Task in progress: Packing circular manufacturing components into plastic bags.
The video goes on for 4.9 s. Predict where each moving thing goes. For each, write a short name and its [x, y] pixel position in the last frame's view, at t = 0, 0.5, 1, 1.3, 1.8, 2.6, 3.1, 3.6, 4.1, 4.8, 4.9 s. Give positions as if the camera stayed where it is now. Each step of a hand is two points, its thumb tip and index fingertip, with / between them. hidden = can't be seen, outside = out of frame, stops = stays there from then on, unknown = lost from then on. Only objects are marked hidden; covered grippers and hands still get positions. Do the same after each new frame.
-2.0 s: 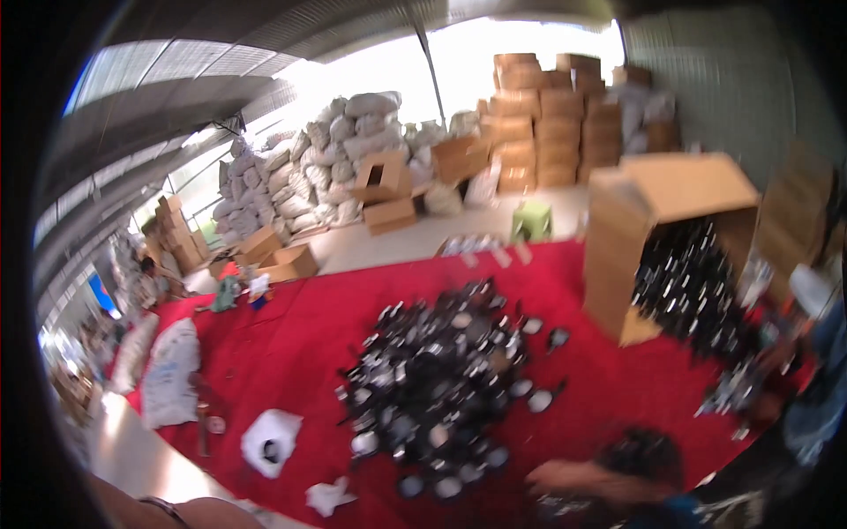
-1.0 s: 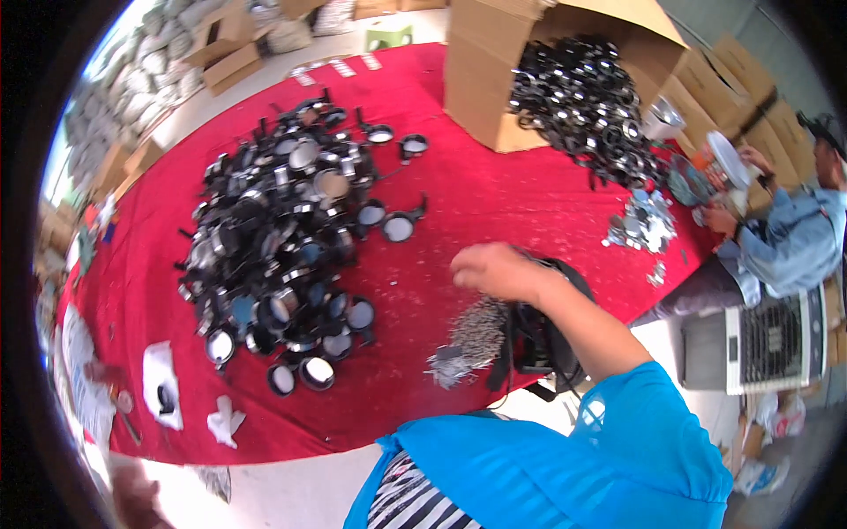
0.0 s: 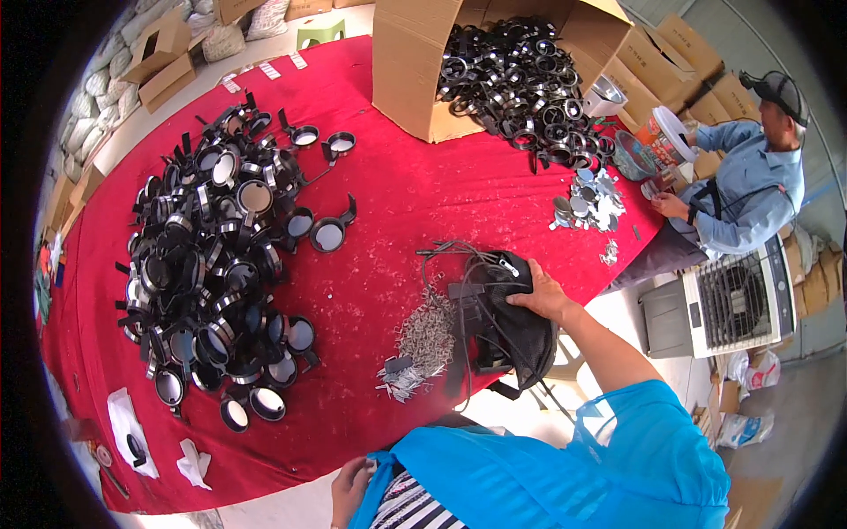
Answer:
black mesh waist bag with strap and cables: [510, 317] [507, 305] [493, 284] [476, 268] [468, 267] [466, 271] [461, 263] [447, 267] [449, 265] [455, 264] [447, 265]
left hand: [370, 472]/[369, 461] [474, 359]/[454, 334] [457, 344]/[455, 341] [431, 325]/[430, 326] [432, 339]/[431, 327] [448, 385]/[454, 372] [436, 384]/[442, 368] [425, 371]/[429, 348] [417, 368]/[425, 350] [440, 372]/[448, 356] [441, 374]/[449, 357]
right hand: [511, 303]/[535, 259] [516, 299]/[530, 279] [503, 278]/[507, 256] [477, 253]/[481, 240] [495, 342]/[488, 327] [483, 340]/[486, 326] [455, 305]/[447, 280] [462, 300]/[453, 292] [477, 293]/[478, 262] [468, 292]/[449, 271] [476, 281]/[459, 261]

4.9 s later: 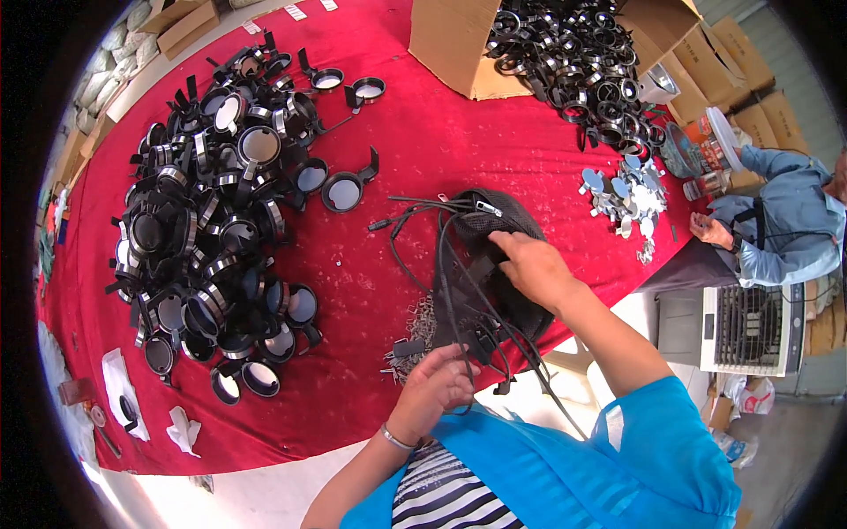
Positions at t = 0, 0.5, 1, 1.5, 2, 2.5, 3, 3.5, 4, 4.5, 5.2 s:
left hand: [456, 367]/[467, 348] [479, 377]/[487, 353] [473, 376]/[483, 353] [473, 374]/[482, 350] [480, 375]/[489, 350] [483, 378]/[490, 352] [479, 384]/[481, 351] [469, 395]/[472, 375] [469, 393]/[474, 377] [467, 391]/[473, 375] [478, 384]/[480, 361]
right hand: [509, 265]/[494, 239] [485, 304]/[478, 276] [501, 314]/[499, 304] [514, 242]/[513, 231] [480, 277]/[479, 254] [474, 279]/[470, 263] [491, 285]/[482, 264] [515, 348]/[499, 319] [512, 356]/[518, 356] [522, 345]/[520, 326] [506, 341]/[512, 349]

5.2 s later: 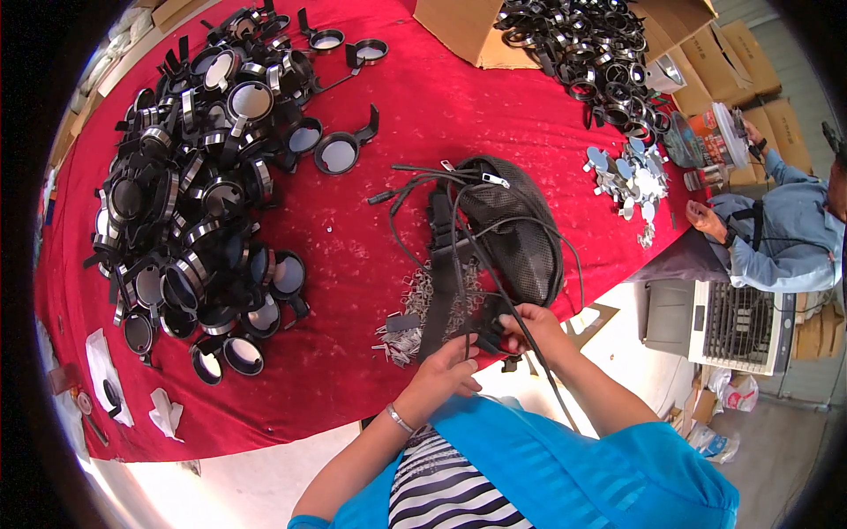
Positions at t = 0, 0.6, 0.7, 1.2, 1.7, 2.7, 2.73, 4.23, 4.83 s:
left hand: [472, 363]/[474, 339] [451, 334]/[472, 351] [453, 332]/[474, 352] [461, 346]/[476, 351] [461, 360]/[465, 349] [431, 371]/[423, 333] [431, 372]/[423, 335] [443, 360]/[438, 331] [443, 359]/[423, 319]
right hand: [501, 318]/[507, 327] [480, 374]/[486, 367] [480, 378]/[483, 369] [502, 359]/[507, 347] [501, 342]/[490, 329] [486, 305]/[484, 292] [487, 305]/[484, 291] [517, 346]/[515, 341] [555, 329]/[560, 323]

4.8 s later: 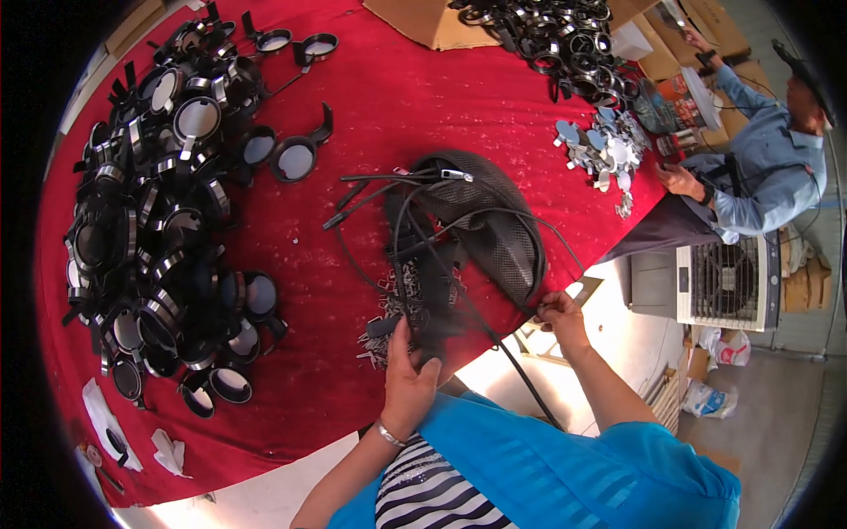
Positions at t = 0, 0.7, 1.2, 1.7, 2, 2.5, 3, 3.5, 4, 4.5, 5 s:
black mesh waist bag with strap and cables: [479, 226] [472, 223] [473, 223] [475, 221] [461, 226] stops
left hand: [430, 357]/[404, 318] [440, 365]/[423, 351] [468, 389]/[462, 348] [464, 397]/[465, 365] [417, 413]/[423, 403] [419, 474]/[411, 463] [425, 436]/[416, 431] [391, 411]/[383, 403] [362, 415]/[355, 404] [307, 477]/[300, 466] [274, 495]/[272, 476]
right hand: [541, 309]/[545, 302] [479, 320]/[455, 297] [475, 309]/[461, 289] [481, 314]/[465, 297] [496, 268]/[487, 253] [329, 320]/[304, 318] [332, 326]/[315, 328] [363, 308]/[346, 308] [304, 320]/[288, 316] [278, 461]/[276, 454] [342, 434]/[340, 429]

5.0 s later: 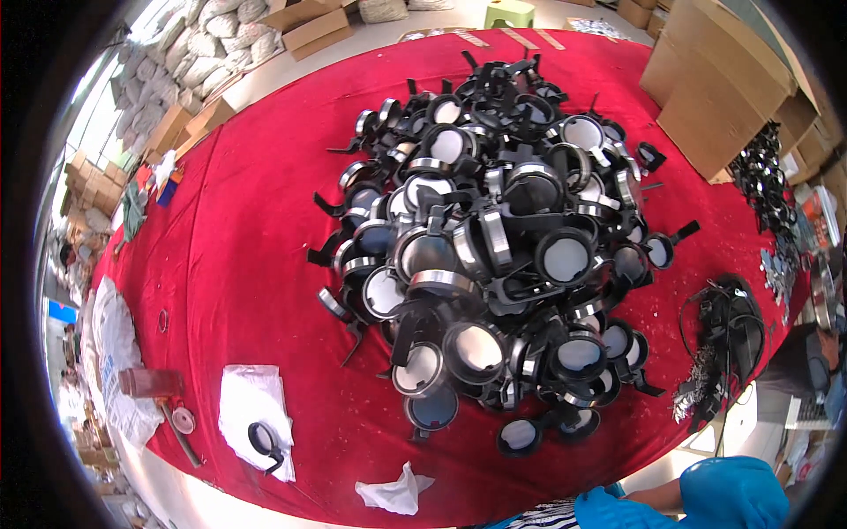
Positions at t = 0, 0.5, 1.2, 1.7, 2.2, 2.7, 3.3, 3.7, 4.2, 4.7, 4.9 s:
crumpled white cloth: [394, 492] [394, 492] [394, 492] [394, 492] [394, 492] [394, 492] [394, 492] [382, 476] outside outside outside
left hand: outside/[468, 514] outside/[500, 527] [504, 526]/[513, 514] [447, 509]/[450, 506] [448, 493]/[440, 487] [449, 490]/[443, 484] [462, 494]/[449, 485] outside outside outside outside
right hand: [561, 482]/[556, 478] [582, 482]/[580, 477] [609, 510]/[601, 514] [585, 467]/[578, 463] [614, 492]/[609, 488] [599, 457]/[600, 455] [531, 507]/[527, 505] [413, 494]/[396, 481] [368, 528]/[377, 527] outside outside

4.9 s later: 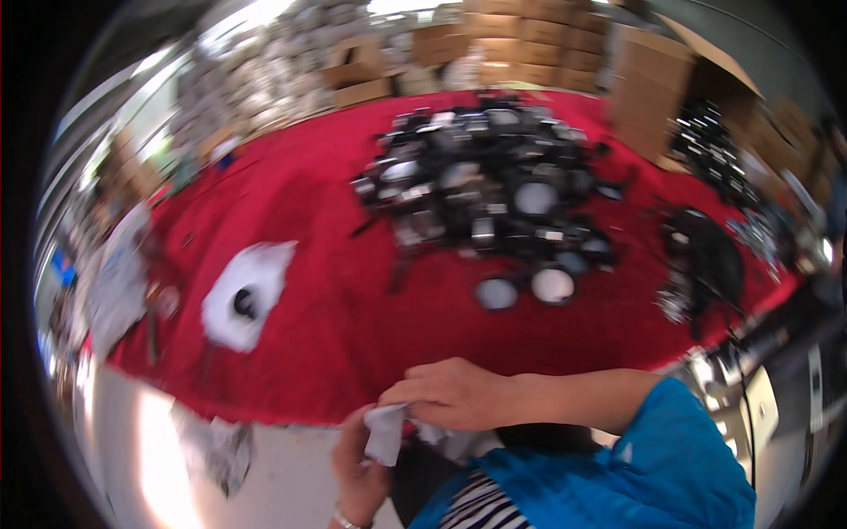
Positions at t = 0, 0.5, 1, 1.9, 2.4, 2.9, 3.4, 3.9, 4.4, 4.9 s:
crumpled white cloth: [394, 431] [633, 297] [610, 289] [571, 277] [577, 328] [572, 354] [533, 368] [614, 272] [629, 213] [629, 213]
stack of translucent white plastic bags: [247, 294] [247, 294] [247, 294] [247, 294] [247, 294] [264, 283] [268, 267] [270, 254] [440, 178] [576, 282]
black and silver ring component with handle: [245, 303] [245, 303] [245, 303] [245, 303] [245, 303] [258, 298] [266, 282] [247, 277] [397, 192] [586, 335]
left hand: [381, 441]/[371, 413] [360, 379]/[342, 352] [360, 387]/[341, 356] [377, 383]/[361, 352] [232, 331]/[239, 336] [257, 299]/[250, 313] [252, 291]/[251, 288] [240, 286]/[241, 285] [328, 209]/[337, 197] [562, 314]/[560, 302]
right hand: [423, 407]/[392, 397] [642, 308]/[637, 290] [588, 301]/[593, 275] [586, 284]/[574, 266] [573, 319]/[572, 298] [587, 315]/[585, 302] [553, 362]/[548, 349] [628, 258]/[620, 249] [602, 225]/[604, 207] [641, 344]/[637, 315]

